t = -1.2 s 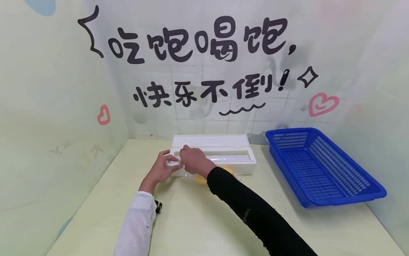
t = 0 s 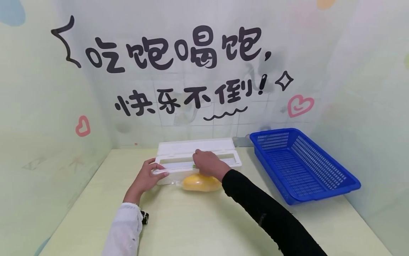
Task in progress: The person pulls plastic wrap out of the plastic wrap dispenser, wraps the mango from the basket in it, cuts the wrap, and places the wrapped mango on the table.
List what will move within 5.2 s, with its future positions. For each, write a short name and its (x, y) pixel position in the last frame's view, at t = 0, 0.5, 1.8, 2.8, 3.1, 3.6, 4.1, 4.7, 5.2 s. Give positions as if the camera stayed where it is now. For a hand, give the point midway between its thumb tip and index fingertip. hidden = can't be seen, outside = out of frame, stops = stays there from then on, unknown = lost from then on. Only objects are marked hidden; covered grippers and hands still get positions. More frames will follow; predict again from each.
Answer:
yellow mango in plastic wrap: (202, 183) (202, 183) (202, 183) (202, 183) (202, 183) (198, 189) (206, 180) (229, 186) (236, 188)
green slide cutter of the wrap dispenser: (194, 166) (199, 166) (223, 163) (236, 162) (239, 163) stops
left hand: (161, 173) (161, 172) (161, 172) (161, 170) (159, 167) (153, 169) (197, 176) (215, 186) (212, 166)
right hand: (191, 166) (195, 165) (219, 164) (228, 161) (199, 180) (198, 190) (204, 187) (212, 181) (213, 186)

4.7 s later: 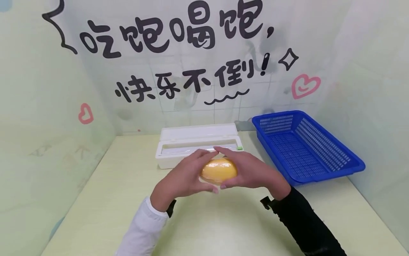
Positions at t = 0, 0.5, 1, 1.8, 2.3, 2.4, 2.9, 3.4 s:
yellow mango in plastic wrap: (218, 170) (221, 171) (216, 167) (211, 159) (216, 155) (219, 155) (222, 164) (221, 183)
left hand: (213, 171) (209, 152) (198, 145) (186, 141) (189, 138) (191, 137) (207, 164) (208, 184)
right hand: (210, 166) (210, 171) (210, 166) (220, 138) (218, 139) (219, 143) (226, 167) (224, 182)

